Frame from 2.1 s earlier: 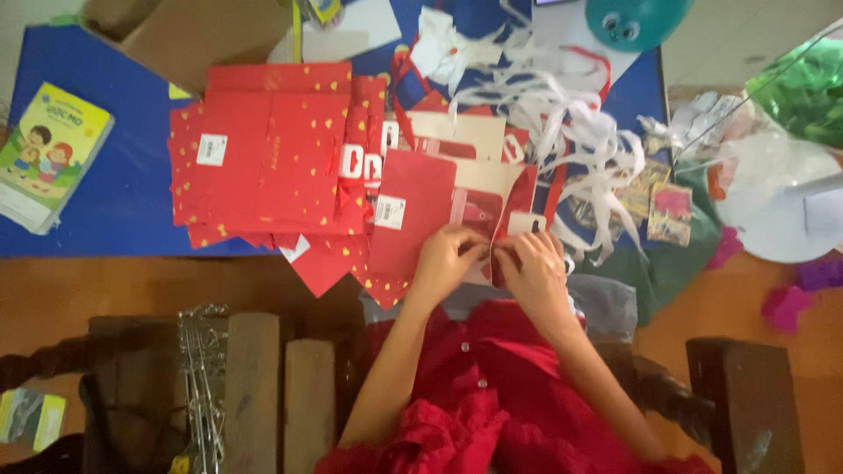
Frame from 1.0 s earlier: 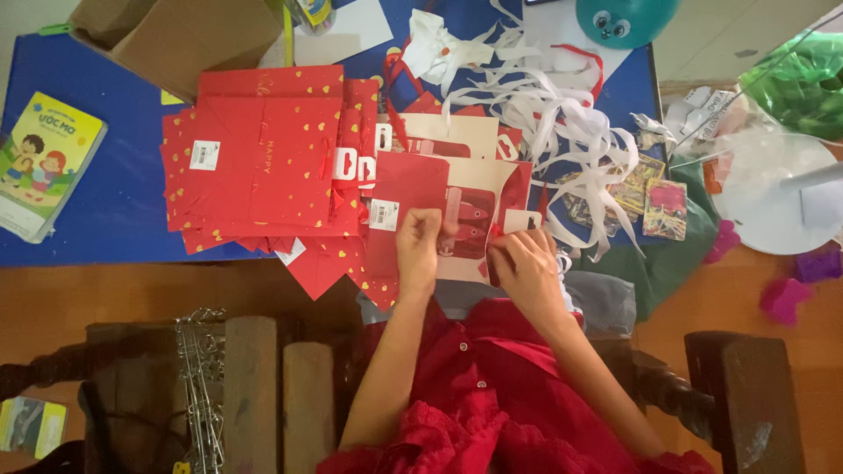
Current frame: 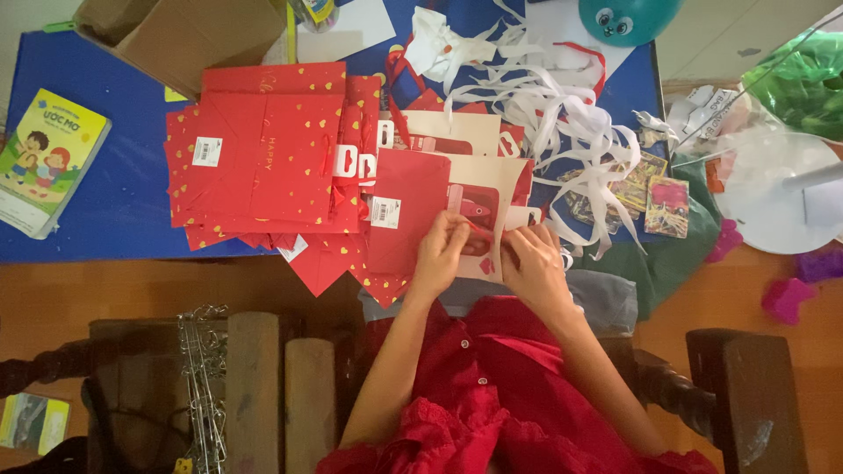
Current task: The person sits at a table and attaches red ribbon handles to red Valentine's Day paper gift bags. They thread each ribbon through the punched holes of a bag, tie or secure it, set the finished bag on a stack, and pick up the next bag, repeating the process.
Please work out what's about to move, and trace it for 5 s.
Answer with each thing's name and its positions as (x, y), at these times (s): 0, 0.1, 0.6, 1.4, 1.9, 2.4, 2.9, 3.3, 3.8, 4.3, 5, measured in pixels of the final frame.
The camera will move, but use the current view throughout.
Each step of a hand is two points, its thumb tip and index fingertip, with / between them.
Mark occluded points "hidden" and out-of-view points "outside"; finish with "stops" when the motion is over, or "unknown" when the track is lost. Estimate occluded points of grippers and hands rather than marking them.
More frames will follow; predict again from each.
red and cream gift bag with fish-tin print: (449, 216) (450, 216) (451, 216) (449, 217) (450, 216) (449, 216) (448, 217) (449, 217) (449, 218) (446, 226) (467, 240)
red ribbon handle: (477, 230) (472, 229) (480, 234) (468, 237) (449, 242) (480, 256) (479, 262) (480, 266) (490, 268) (491, 272) (504, 274)
left hand: (463, 223)/(469, 223) (454, 219)/(463, 219) (493, 242)/(483, 233) (460, 231)/(457, 235) (435, 234)/(437, 226) (473, 206)/(480, 201) (490, 212)/(489, 204) (495, 212)/(492, 207) (490, 214)/(488, 216) (487, 225)/(477, 226) (510, 225)/(505, 226)
right hand: (503, 249)/(503, 243) (503, 250)/(503, 242) (505, 251)/(507, 245) (510, 238)/(513, 219) (514, 239)/(516, 220) (514, 240)/(513, 227) (515, 241)/(524, 200) (516, 243)/(522, 204) (514, 248)/(511, 206) (520, 256)/(511, 215) (532, 251)/(526, 216)

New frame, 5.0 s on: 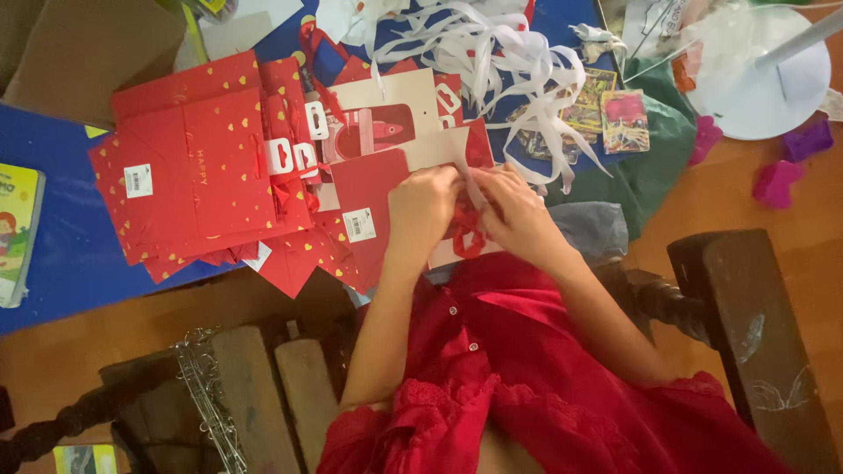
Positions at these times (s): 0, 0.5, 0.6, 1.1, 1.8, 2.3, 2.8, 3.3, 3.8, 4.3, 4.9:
red and cream gift bag with fish-tin print: (419, 208) (413, 209) (412, 207) (414, 210) (413, 213) (413, 213) (415, 213) (414, 212) (413, 215) (406, 227) (418, 205)
red ribbon handle: (465, 233) (461, 233) (461, 232) (458, 230) (455, 238) (449, 231) (480, 164) (487, 169) (490, 187) (436, 213) (376, 180)
left hand: (459, 182)/(455, 184) (455, 179)/(452, 173) (460, 181)/(454, 174) (456, 180)/(454, 179) (468, 183)/(447, 186) (451, 174)/(445, 181) (447, 175)/(440, 175) (447, 177)/(439, 177) (436, 175)/(438, 193) (394, 204)/(384, 231) (416, 214)/(412, 210)
right hand: (486, 203)/(471, 169) (479, 192)/(473, 176) (484, 189)/(475, 176) (473, 171)/(462, 162) (471, 184)/(467, 179) (461, 186)/(458, 172) (475, 178)/(468, 162) (516, 157)/(515, 151) (457, 212)/(453, 205) (449, 261)/(445, 251) (489, 213)/(481, 171)

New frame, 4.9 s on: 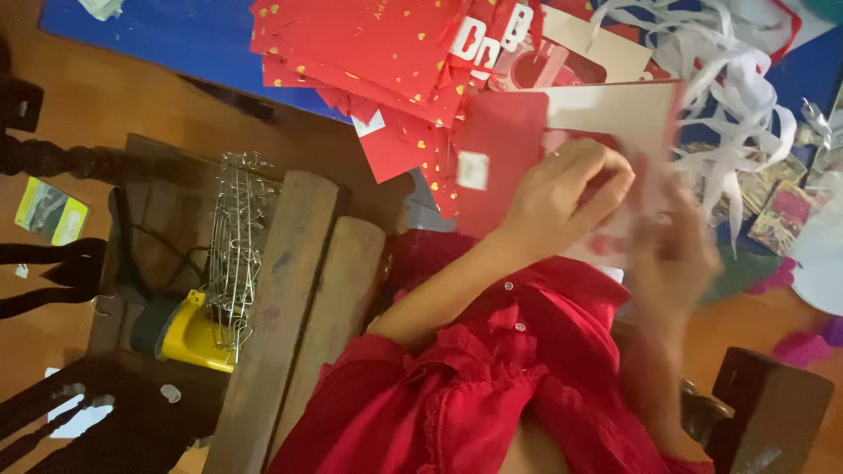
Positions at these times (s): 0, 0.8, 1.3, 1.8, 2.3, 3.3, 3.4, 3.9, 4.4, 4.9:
red and cream gift bag with fish-tin print: (566, 171) (422, 15) stops
red ribbon handle: (545, 123) (500, 27) stops
red and cream 'Packed with Love' gift bag: (564, 68) (564, 68) (550, 84) (549, 83) (566, 124) stops
white ribbon handle: hidden hidden hidden hidden (736, 206) (612, 173) (609, 172) (609, 174) (588, 151) (575, 146)
left hand: (624, 178)/(617, 172) (552, 141)/(554, 131) (589, 159)/(596, 108) (585, 142)/(593, 117) (610, 185)/(618, 164) (593, 168)/(587, 171) (599, 170)/(593, 170) (602, 177)/(602, 177) (600, 156)/(602, 145) (584, 138)/(583, 144)
right hand: (651, 221)/(679, 179) (551, 144)/(551, 122) (678, 169)/(676, 156) (639, 178)/(649, 169) (790, 181)/(782, 189) (618, 179)/(627, 176) (616, 181)/(624, 175) (615, 184)/(623, 178) (617, 185)/(622, 182) (621, 188)/(620, 180)

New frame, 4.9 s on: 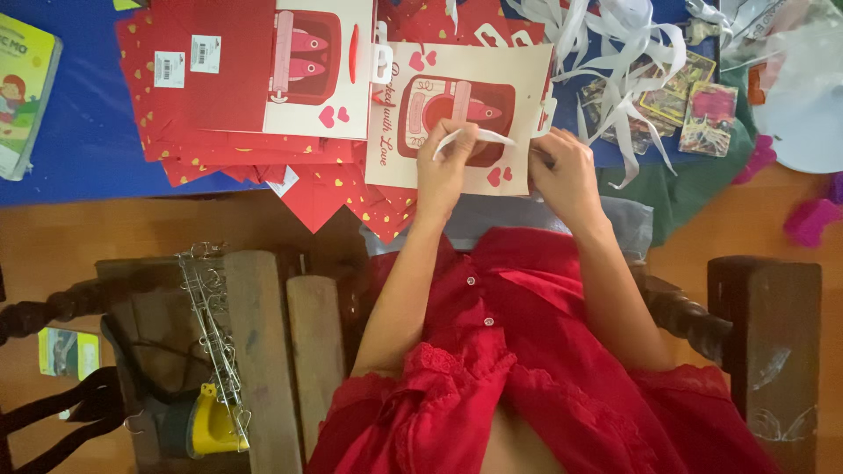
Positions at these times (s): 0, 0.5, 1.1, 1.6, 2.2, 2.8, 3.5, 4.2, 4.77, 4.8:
red and cream 'Packed with Love' gift bag: (456, 118) (456, 119) (457, 118) (458, 119) (459, 120) (444, 154) stops
white ribbon handle: (472, 134) (454, 128) (455, 145) (453, 158) (501, 151) (505, 173) (498, 188) (533, 133) (525, 128) (525, 128)
left hand: (473, 125)/(478, 130) (452, 123)/(463, 127) (443, 135)/(453, 114) (368, 125)/(380, 118) (511, 111)/(511, 99) (493, 141)/(493, 139) (504, 144)/(504, 133) (516, 137)/(503, 146) stops
right hand: (532, 156)/(529, 148) (529, 157)/(526, 148) (532, 134)/(541, 133) (532, 138)/(541, 136) (531, 142)/(542, 101) (524, 167)/(522, 128) (524, 147)/(521, 134) (559, 124)/(553, 125) (520, 147)/(525, 124) (520, 148)/(525, 124)

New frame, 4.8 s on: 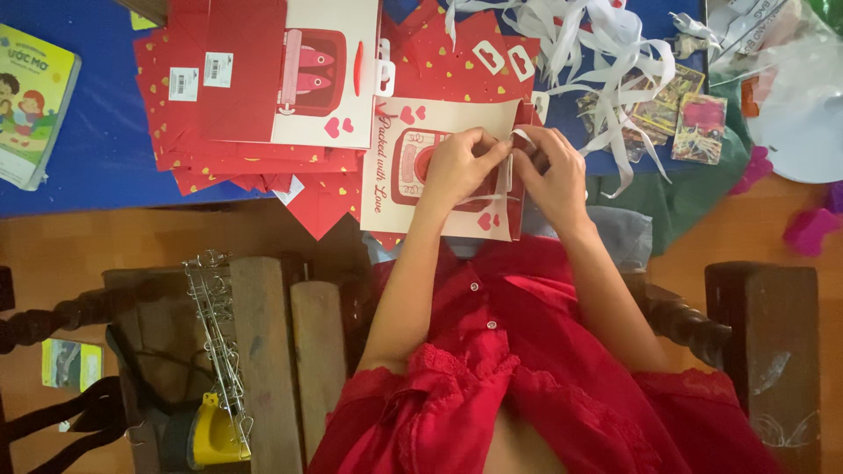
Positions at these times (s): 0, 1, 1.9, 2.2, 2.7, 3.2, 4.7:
red and cream 'Packed with Love' gift bag: (444, 169) (445, 168) (443, 168) (442, 168) (443, 174) (453, 184) (447, 166)
white ribbon handle: (522, 137) (517, 141) (555, 139) (556, 135) (500, 145) (496, 176) hidden
left hand: (508, 145)/(496, 152) (507, 145)/(498, 150) (506, 143)/(495, 148) (504, 143)/(495, 148) (500, 151)/(483, 158) (484, 168)/(473, 178) (516, 213)/(508, 149)
right hand: (517, 156)/(521, 133) (516, 159)/(519, 117) (517, 158)/(518, 144) (575, 130)/(573, 134) (515, 170)/(507, 152) (511, 221)/(505, 214) (545, 184)/(517, 159)

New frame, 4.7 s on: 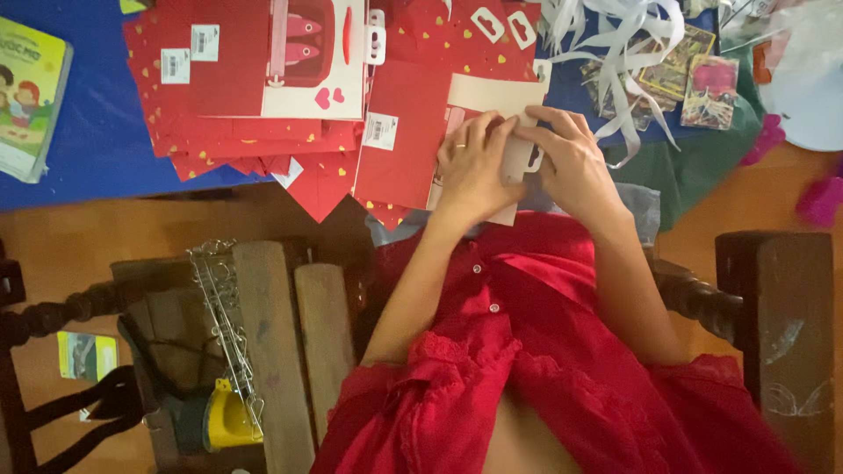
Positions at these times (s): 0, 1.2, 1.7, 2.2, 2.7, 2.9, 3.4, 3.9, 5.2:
red and cream 'Packed with Love' gift bag: (448, 142) (449, 123) stops
white ribbon handle: hidden (580, 171) (510, 155) (508, 153) (500, 152) (501, 152) (480, 140) (461, 130) (454, 121)
left hand: (519, 189)/(510, 122) (507, 144)/(504, 124) (494, 147)/(493, 138) (497, 147)/(496, 138) (491, 142)/(495, 144) (496, 156)/(500, 150) (482, 136)/(489, 135) (443, 119)/(458, 120) (457, 128)/(466, 123)
right hand: (548, 157)/(519, 132) (591, 111)/(599, 105) (520, 139)/(521, 133) (510, 159)/(510, 149) (509, 158)/(514, 152) (509, 156)/(514, 151) (513, 156)/(514, 147) (516, 154)/(516, 144) (517, 153)/(519, 141)

